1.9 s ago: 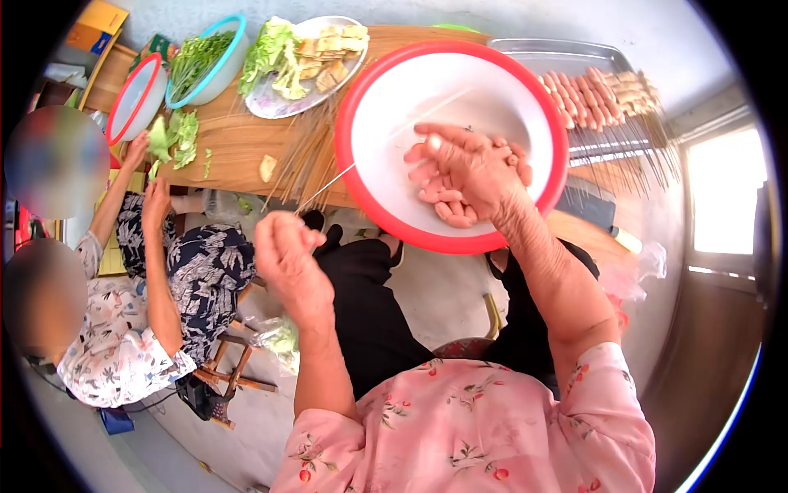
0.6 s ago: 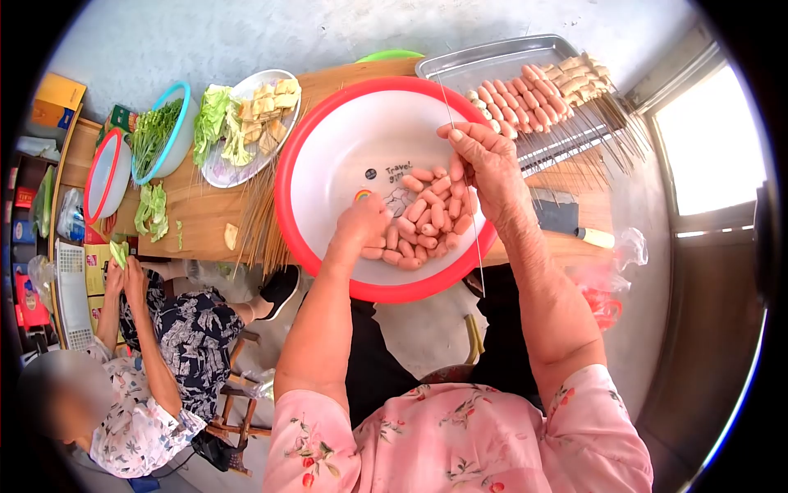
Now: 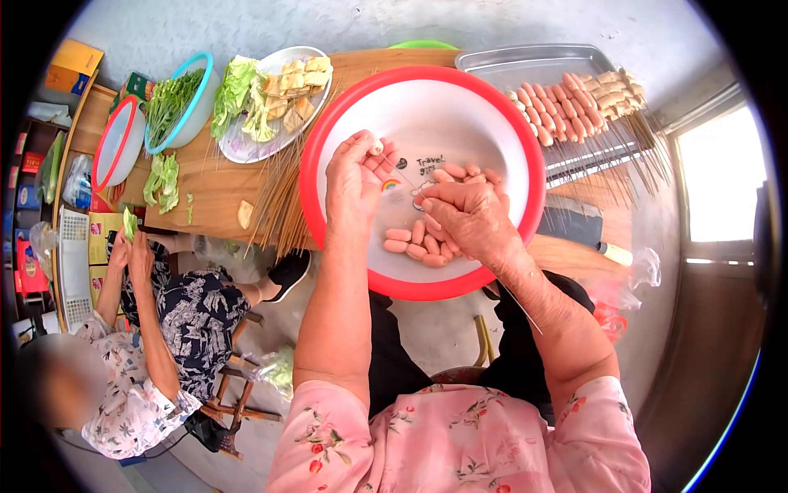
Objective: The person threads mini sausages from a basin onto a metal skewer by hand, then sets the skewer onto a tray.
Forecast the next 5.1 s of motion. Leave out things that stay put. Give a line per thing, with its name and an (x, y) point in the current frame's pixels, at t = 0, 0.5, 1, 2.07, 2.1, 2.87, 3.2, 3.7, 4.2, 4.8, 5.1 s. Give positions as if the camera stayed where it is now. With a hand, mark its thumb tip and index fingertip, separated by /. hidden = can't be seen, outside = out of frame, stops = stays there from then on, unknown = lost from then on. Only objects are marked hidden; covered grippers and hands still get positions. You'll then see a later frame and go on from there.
thin metal skewer: (453, 230) (452, 227) (451, 211) (478, 165) (479, 164) (462, 185) (461, 189) (454, 208) (457, 213) (455, 203) (455, 185)
pink mini sausage: (373, 147) (376, 149) (412, 150) (457, 124) (457, 123) (431, 144) (427, 149) (418, 175) (419, 178) (425, 169) (433, 158)
pink mini sausage: hidden hidden hidden (433, 221) (433, 221) (404, 146) (382, 131) (357, 137) (373, 141) (405, 145) (414, 135)
left hand: (367, 134)/(366, 134) (367, 133)/(371, 137) (405, 136)/(408, 135) (436, 222)/(432, 215) (437, 222)/(432, 216) (408, 143)/(406, 135) (373, 129)/(377, 125) (349, 136)/(357, 125) (365, 135)/(364, 128) (401, 139)/(401, 135) (393, 135)/(402, 136)
right hand: (431, 205)/(427, 202) (425, 201)/(421, 199) (424, 179)/(427, 183) (469, 154)/(464, 161) (469, 154)/(464, 160) (451, 172)/(445, 179) (447, 177)/(441, 182) (449, 201)/(444, 200) (443, 209)/(445, 211) (439, 193)/(441, 199) (442, 185)/(443, 192)

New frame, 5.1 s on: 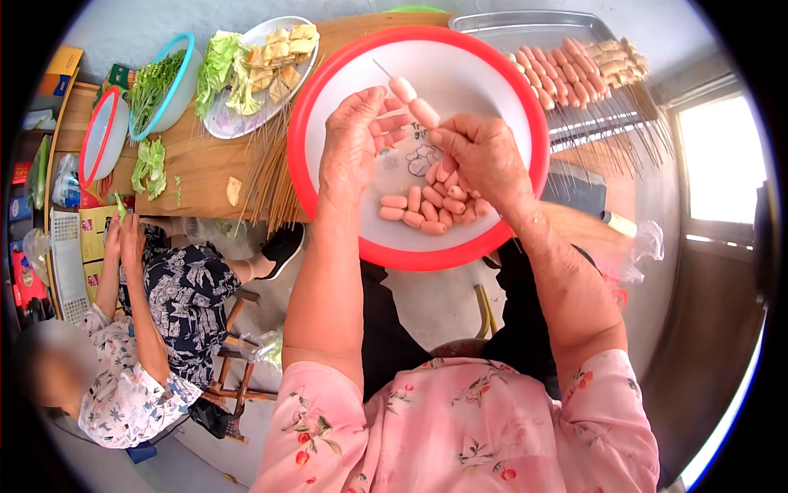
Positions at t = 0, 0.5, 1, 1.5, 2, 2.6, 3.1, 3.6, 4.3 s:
thin metal skewer: (449, 142) (475, 126) (467, 148) (443, 171) (442, 172) (435, 171) (426, 168) (417, 165) (412, 140)
pink mini sausage: (424, 113) (454, 92) (438, 114) (412, 145) (412, 145) (408, 144) (401, 137) (392, 137) (371, 114)
pink mini sausage: (403, 89) (435, 67) (417, 92) (386, 126) (386, 123) (386, 121) (381, 113) (372, 113) (341, 102)
pink mini sausage: hidden (445, 162) (384, 106) (348, 102) (354, 101) (358, 97) (364, 95) (354, 94) (314, 89)
left hand: (379, 90)/(390, 93) (451, 166)/(440, 169) (382, 94)/(384, 93) (335, 90)/(343, 96) (343, 87)/(350, 90) (346, 84)/(356, 90) (355, 89)/(365, 87) (343, 87)/(351, 80) (312, 83)/(319, 80)
right hand: (435, 141)/(436, 150) (465, 115)/(464, 124) (458, 135)/(458, 147) (432, 166)/(436, 169) (432, 167)/(434, 169) (425, 165)/(428, 167) (408, 165)/(411, 160) (417, 158)/(412, 158) (439, 157)/(440, 154)

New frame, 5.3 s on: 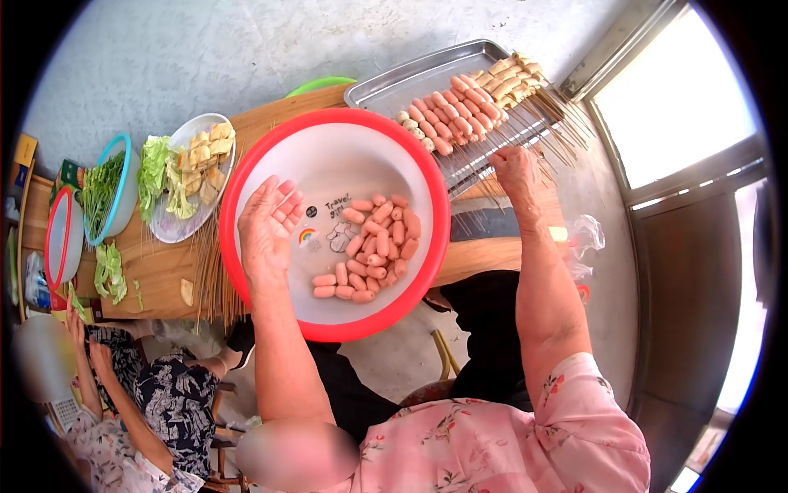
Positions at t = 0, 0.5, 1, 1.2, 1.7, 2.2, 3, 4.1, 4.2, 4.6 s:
thin metal skewer: (492, 142) (468, 151) stops
thin metal skewer: hidden hidden hidden hidden hidden (212, 271) (211, 274) (173, 311) (181, 305) (325, 283)
pink mini sausage: (475, 126) (451, 142) stops
pink mini sausage: (463, 111) (438, 129) stops
pink mini sausage: (451, 97) (426, 114) stops
left hand: (269, 185)/(277, 179) (248, 198)/(253, 192) (186, 267)/(189, 266) (206, 297)/(209, 297) (219, 319)/(224, 325) (220, 315)/(221, 318) (216, 321)/(218, 323) (151, 363)/(154, 359) (162, 360)/(161, 359) (298, 351)/(288, 355)
right hand: (492, 156)/(492, 159) (458, 144)/(462, 142) (408, 164)/(409, 159) (403, 168)/(405, 168) (396, 172)/(396, 171) (394, 174)/(393, 173) (390, 178)/(388, 179) (357, 210)/(359, 207) (343, 227)/(342, 224) (332, 218)/(319, 239)

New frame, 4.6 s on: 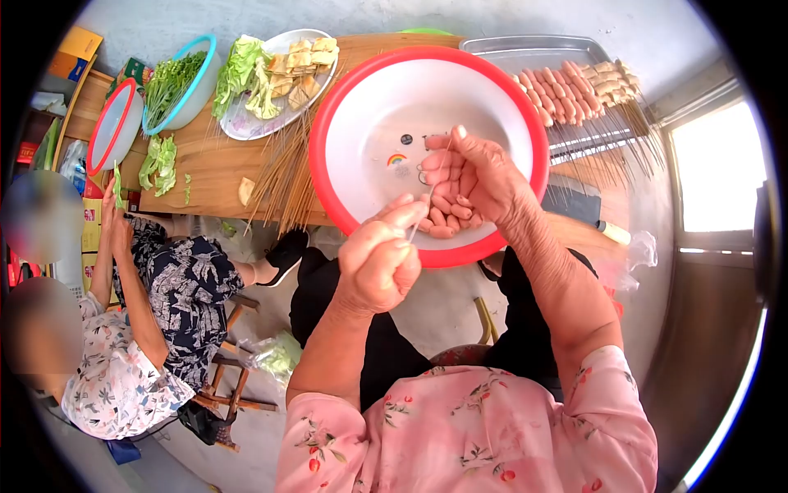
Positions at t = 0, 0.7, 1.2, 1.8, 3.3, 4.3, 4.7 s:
thin metal skewer: (432, 191) (534, 154) (530, 161) (526, 161) (483, 158) (476, 182) (475, 174)
pink mini sausage: hidden hidden (466, 180) (448, 176) (407, 119) (402, 119) (425, 118)
left hand: (410, 238)/(401, 238) (478, 190)/(480, 171) (470, 188)/(476, 180) (453, 187)/(451, 181) (404, 108)/(408, 116) (398, 100)/(398, 115) (427, 99)/(423, 116)
right hand: (456, 132)/(432, 151) (543, 104)/(528, 103) (537, 106)/(523, 107) (533, 107)/(518, 108) (477, 143)/(467, 140) (457, 161)/(448, 158) (456, 155)/(449, 146)

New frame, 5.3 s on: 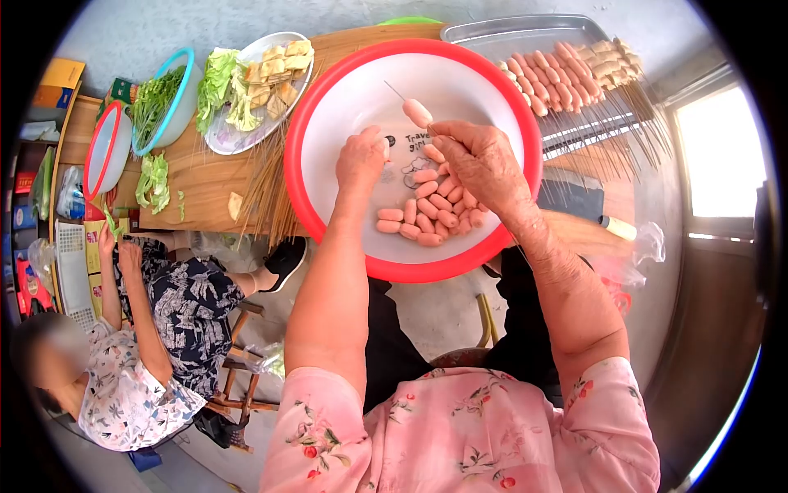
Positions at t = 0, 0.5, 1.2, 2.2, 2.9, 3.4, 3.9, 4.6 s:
thin metal skewer: (462, 154) (466, 156) (451, 185) (449, 171) (466, 149) (462, 151) (446, 173) (439, 183)
pink mini sausage: (417, 112) (423, 111) (399, 148) (413, 139) (440, 116) (433, 119) (412, 143) (405, 156)
pink mini sausage: (383, 148) (375, 132) (359, 123) (394, 121) (418, 89) (410, 95) (387, 120) (376, 136)
pink mini sausage: hidden hidden hidden hidden (424, 169) (398, 124) (353, 107) (345, 118)
left hand: (380, 142)/(375, 136) (383, 127)/(380, 120) (353, 111)/(355, 113) (386, 106)/(394, 117) (433, 177)/(422, 179) (401, 123)/(398, 117) (344, 108)/(344, 98) (331, 106)/(337, 99)
right hand: (441, 142)/(434, 133) (449, 138)/(438, 135) (426, 171)/(424, 167) (426, 161)/(432, 160) (449, 139)/(450, 140) (448, 142)/(449, 145) (428, 166)/(427, 165) (420, 175)/(424, 176)

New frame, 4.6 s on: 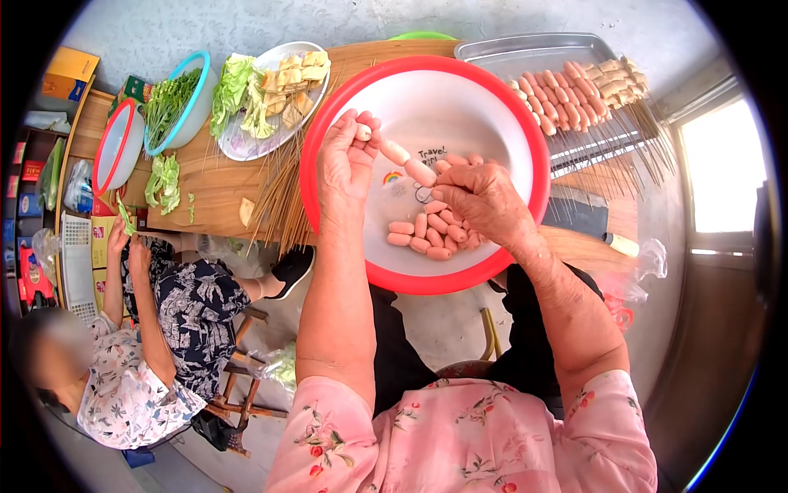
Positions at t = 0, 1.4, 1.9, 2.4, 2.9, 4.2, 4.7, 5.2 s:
thin metal skewer: (453, 200) (425, 202) (424, 204) (424, 203) (431, 200) (570, 135) (567, 142) (567, 142)
pink mini sausage: (421, 173) (401, 173) (404, 177) (406, 177) (405, 172) (554, 114) stops
pink mini sausage: (394, 152) (383, 147) (387, 151) (387, 150) (378, 148) (542, 96) stops
pink mini sausage: (362, 132) (366, 125) (370, 126) (369, 125) (356, 125) (532, 80) stops
left hand: (349, 120)/(355, 112) (343, 115)/(366, 114) (348, 118)/(372, 112) (348, 118)/(374, 111) (341, 115)/(367, 108) (387, 104)/(403, 106) (354, 106)/(368, 106) (248, 196)/(252, 195)
right hand: (435, 191)/(438, 192) (416, 202)/(420, 194) (412, 201)/(409, 213) (412, 198)/(412, 212) (428, 200)/(424, 204) (569, 145)/(565, 147) (582, 135)/(580, 135) (552, 128)/(546, 125)

